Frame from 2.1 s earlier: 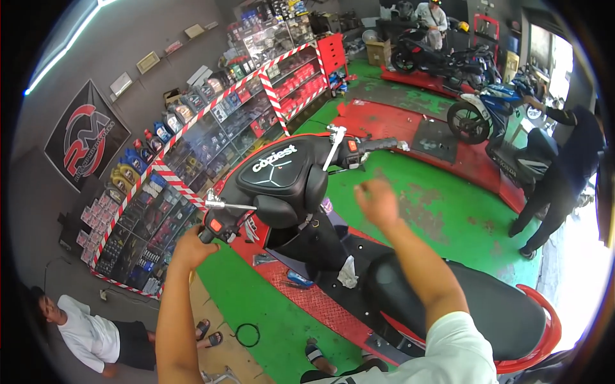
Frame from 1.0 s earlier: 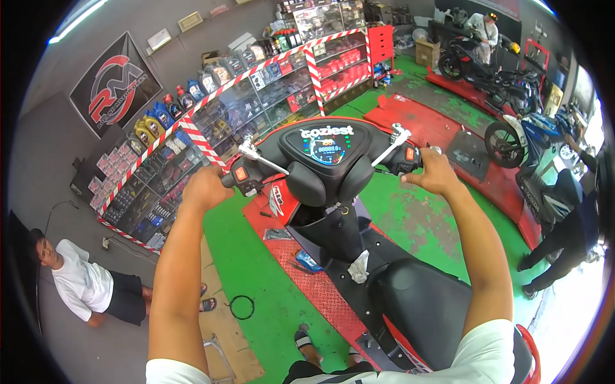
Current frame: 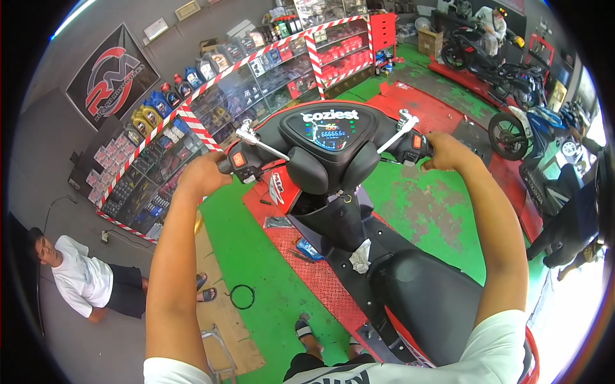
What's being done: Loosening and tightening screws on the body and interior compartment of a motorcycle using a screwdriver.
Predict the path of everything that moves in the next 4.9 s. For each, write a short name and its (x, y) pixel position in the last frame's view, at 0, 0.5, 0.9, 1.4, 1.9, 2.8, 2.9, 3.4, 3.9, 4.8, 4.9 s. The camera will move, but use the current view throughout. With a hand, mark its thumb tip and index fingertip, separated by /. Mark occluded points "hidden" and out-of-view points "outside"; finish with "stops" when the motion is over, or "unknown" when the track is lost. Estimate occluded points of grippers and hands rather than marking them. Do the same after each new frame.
scooter handlebar with dashboard: (328, 132) (327, 134) (329, 133) (328, 132) (327, 133) (327, 133) (327, 133) (325, 131) (323, 132) (306, 132) (303, 133)
left hand: (225, 178)/(222, 159) (223, 178)/(221, 158) (225, 178)/(223, 159) (224, 178)/(223, 159) (224, 180)/(222, 164) (225, 179)/(222, 164) (225, 180)/(222, 163) (223, 178)/(220, 160) (224, 177)/(221, 158) (261, 222)/(254, 204) (233, 207)/(221, 204)
right hand: (426, 167)/(427, 146) (425, 166)/(423, 153) (427, 166)/(426, 154) (426, 164)/(425, 153) (426, 158)/(428, 154) (426, 160)/(427, 156) (426, 159)/(427, 156) (427, 157)/(427, 151) (456, 170)/(465, 153) (526, 353)/(522, 361) (527, 355)/(524, 361)

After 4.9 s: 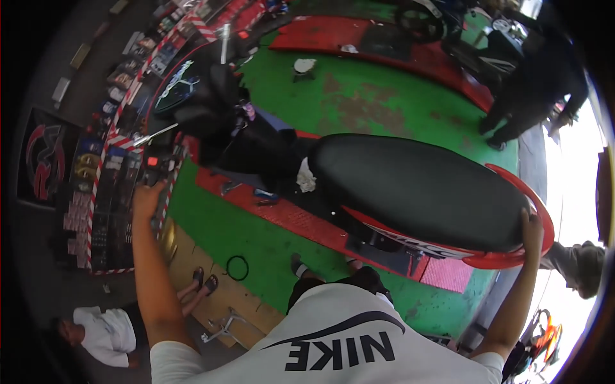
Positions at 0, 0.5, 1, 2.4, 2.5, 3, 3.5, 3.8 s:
black scooter seat: (418, 192) (418, 192) (418, 192) (418, 192) (418, 192) (418, 192) (418, 192) (418, 171)
small scooter key: hidden hidden (252, 117) (480, 263) (480, 256) (476, 248) (476, 250) (477, 242)
left hand: (161, 183)/(155, 188) (159, 182)/(148, 179) (158, 196)/(148, 188) (506, 242)/(522, 239) (510, 238)/(521, 234) (508, 229)/(516, 227) (508, 232)/(515, 229) (510, 234)/(515, 231)
right hand: (525, 208)/(527, 218) (315, 117)/(313, 95) (246, 114)/(248, 108) (477, 265)/(479, 264) (477, 257)/(480, 257) (472, 250)/(476, 251) (473, 251)/(477, 251) (473, 244)/(476, 245)

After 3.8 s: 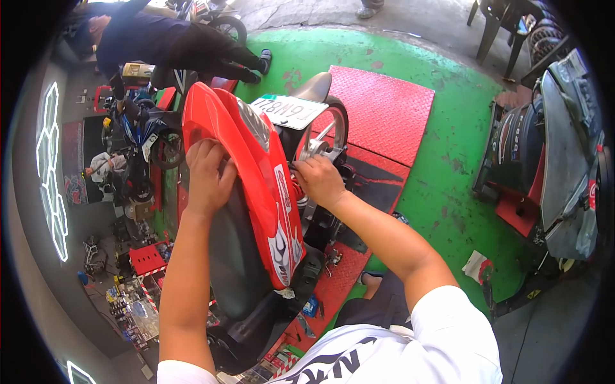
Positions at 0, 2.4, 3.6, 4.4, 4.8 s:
black scooter seat: (234, 242) hidden (200, 349) stops
bundle of green and blue cloths with a wallet: hidden (262, 244) (268, 247) (255, 267) (254, 272)
right hand: (296, 171)/(296, 167) (252, 238)/(247, 221) (225, 244)/(221, 240) (249, 254)/(252, 249) (250, 243)/(255, 240)

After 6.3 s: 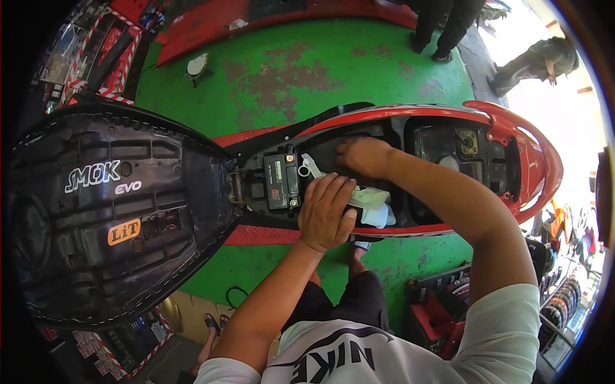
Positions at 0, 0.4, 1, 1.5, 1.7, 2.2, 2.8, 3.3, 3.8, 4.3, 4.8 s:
black and yellow screwdriver: hidden hidden hidden hidden (328, 226) (303, 222) (482, 228) (479, 211) (424, 280) (218, 222) hidden
bundle of green and blue cloths with a wallet: (367, 204) (361, 203) (348, 196) (332, 160) (295, 145) (278, 138) (338, 171) (342, 177) (359, 169) (360, 175) (360, 175)
left hand: (357, 212)/(355, 181) (355, 211)/(351, 180) (344, 205)/(344, 179) (332, 182)/(336, 158) (291, 168)/(294, 145) (267, 170)/(265, 146) (333, 186)/(337, 165) (338, 184)/(343, 165) (360, 210)/(360, 192) (160, 367)/(147, 358) (198, 348)/(192, 341)
right hand: (355, 167)/(347, 163) (329, 159)/(328, 150) (400, 275)/(390, 266) (350, 258)/(353, 257) (326, 238)/(325, 237) (292, 217)/(293, 211) (474, 227)/(480, 222) (472, 210)/(474, 209) (415, 283)/(416, 277) (209, 223)/(210, 216) (140, 162)/(142, 140)

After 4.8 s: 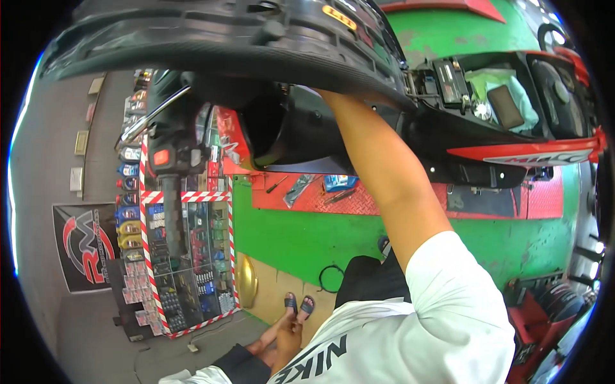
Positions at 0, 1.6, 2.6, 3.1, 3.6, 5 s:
bundle of green and blue cloths with a wallet: (502, 101) (502, 101) (482, 109) (496, 118) (509, 123) (505, 132)
left hand: (284, 311)/(279, 301) (304, 310)/(299, 302) (480, 80)/(479, 78) (494, 95)/(489, 97) (501, 93)/(496, 92) (499, 100)/(492, 94)
right hand: (297, 58)/(299, 44) (308, 77)/(305, 69) unknown

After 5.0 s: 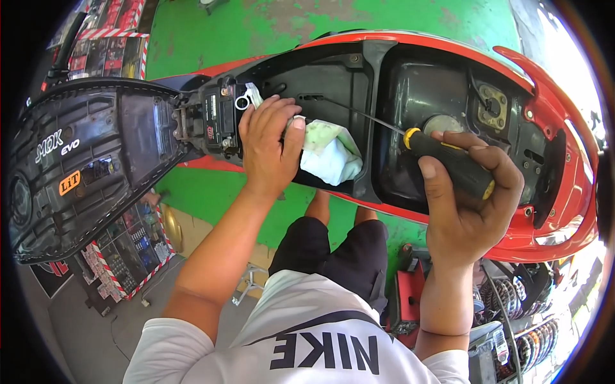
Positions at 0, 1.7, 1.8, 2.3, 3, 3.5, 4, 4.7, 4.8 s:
black and yellow screwdriver: (415, 140) (420, 132) (419, 132) (416, 134) (416, 132) (417, 137) (424, 131) (420, 126) (419, 124)
bundle of green and blue cloths with a wallet: (327, 152) (329, 151) (329, 151) (328, 151) (329, 148) (334, 144) (336, 140) (340, 143) (341, 141)
right hand: (422, 167)/(476, 154) (441, 170)/(451, 139) (441, 169)/(449, 138) (446, 172)/(445, 144) (450, 177)/(430, 153) (440, 160)/(436, 112) (450, 149)/(459, 116) (458, 136)/(462, 118) (458, 135)/(463, 117)

